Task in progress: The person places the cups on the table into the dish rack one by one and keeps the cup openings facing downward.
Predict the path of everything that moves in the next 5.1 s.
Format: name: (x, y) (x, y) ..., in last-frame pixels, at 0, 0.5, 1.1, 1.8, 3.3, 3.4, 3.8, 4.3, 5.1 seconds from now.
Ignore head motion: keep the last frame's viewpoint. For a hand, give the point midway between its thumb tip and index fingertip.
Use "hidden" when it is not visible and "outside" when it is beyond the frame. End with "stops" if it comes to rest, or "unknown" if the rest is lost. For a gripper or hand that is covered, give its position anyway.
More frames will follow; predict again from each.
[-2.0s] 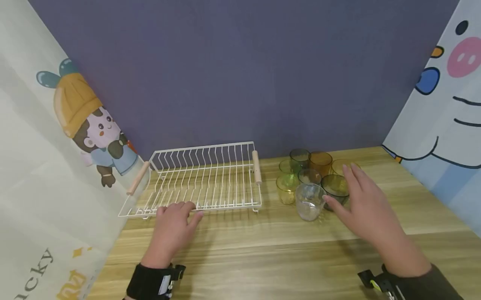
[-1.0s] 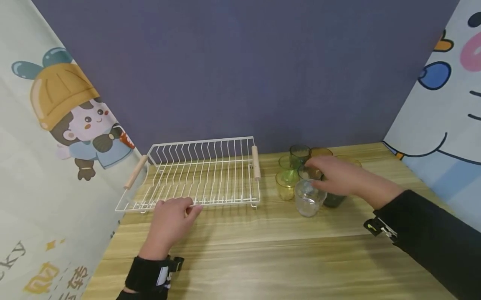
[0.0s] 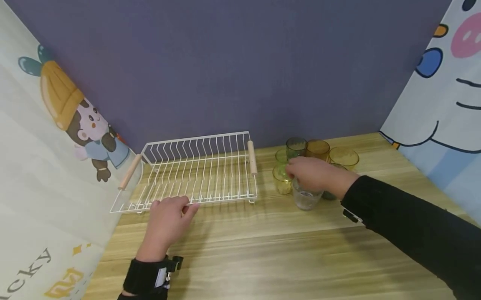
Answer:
clear glass cup: (307, 193) (309, 196) (311, 197) (308, 200) (301, 192) (294, 187) (291, 180) (279, 185) (252, 202)
left hand: (192, 213) (192, 212) (192, 213) (192, 213) (195, 197) (200, 193) (212, 185) (227, 186) (247, 193)
right hand: (300, 179) (300, 181) (302, 183) (297, 191) (295, 177) (294, 171) (297, 162) (289, 167) (261, 184)

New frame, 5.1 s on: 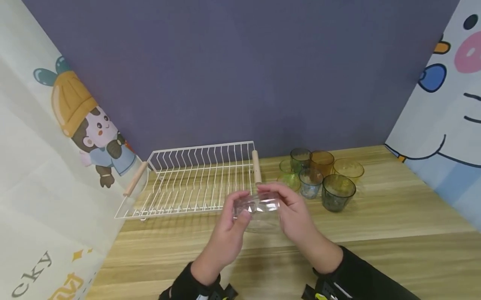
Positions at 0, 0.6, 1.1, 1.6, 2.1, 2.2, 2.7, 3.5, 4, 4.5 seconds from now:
clear glass cup: (256, 212) (239, 204) (237, 203) (238, 203) (237, 202) (236, 202) (203, 194) (169, 167) stops
left hand: (251, 202) (230, 194) (226, 192) (229, 192) (229, 191) (228, 191) (195, 185) (171, 158) stops
right hand: (265, 194) (269, 182) (257, 182) (259, 176) (257, 169) stops

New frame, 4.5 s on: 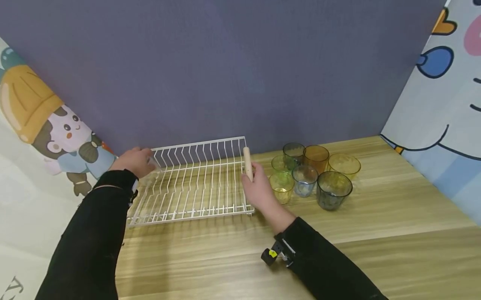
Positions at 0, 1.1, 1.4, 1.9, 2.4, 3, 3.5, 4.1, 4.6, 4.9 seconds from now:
left hand: (153, 161) (154, 134) (159, 152) (190, 193) (206, 220) (209, 225) (210, 225) stops
right hand: (248, 168) (248, 168) (248, 168) (249, 169) (249, 168) (250, 165) (274, 148) (317, 122) (347, 146) (346, 159)

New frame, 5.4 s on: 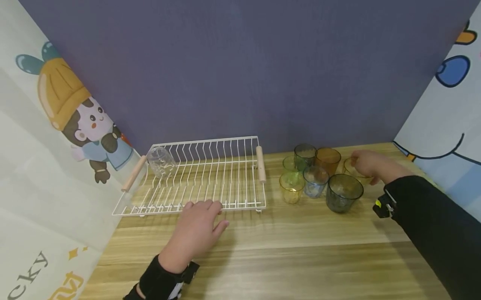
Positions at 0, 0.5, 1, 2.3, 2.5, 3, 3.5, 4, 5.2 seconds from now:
tall yellow glass cup: (357, 165) (361, 161) (353, 147) (267, 178) (259, 186) (247, 198) (235, 209) (228, 215) (210, 199)
left hand: (226, 220) (226, 220) (226, 220) (226, 219) (226, 217) (224, 209) (227, 209) (220, 208) (201, 195)

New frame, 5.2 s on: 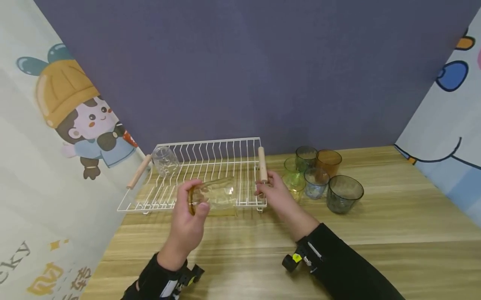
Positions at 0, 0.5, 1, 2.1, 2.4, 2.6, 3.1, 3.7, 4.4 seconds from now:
tall yellow glass cup: (213, 197) (211, 196) (196, 187) (187, 159) stops
left hand: (206, 193) (204, 191) (189, 178) (190, 156) (194, 155) (196, 154) (196, 153) (194, 136) (205, 171)

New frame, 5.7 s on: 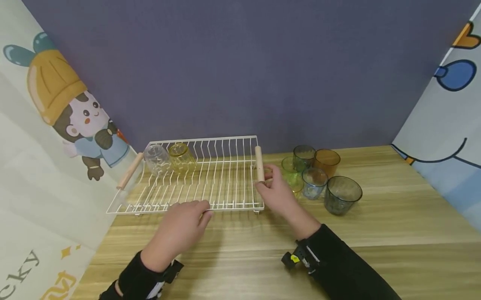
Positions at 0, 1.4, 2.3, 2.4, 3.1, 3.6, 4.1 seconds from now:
tall smoky gray glass cup: (342, 195) (340, 196) (343, 194) (344, 190) (303, 176) (277, 175) (255, 188)
right hand: (263, 173) (339, 180) (344, 182) (347, 178) (309, 159) (284, 159) (267, 179)

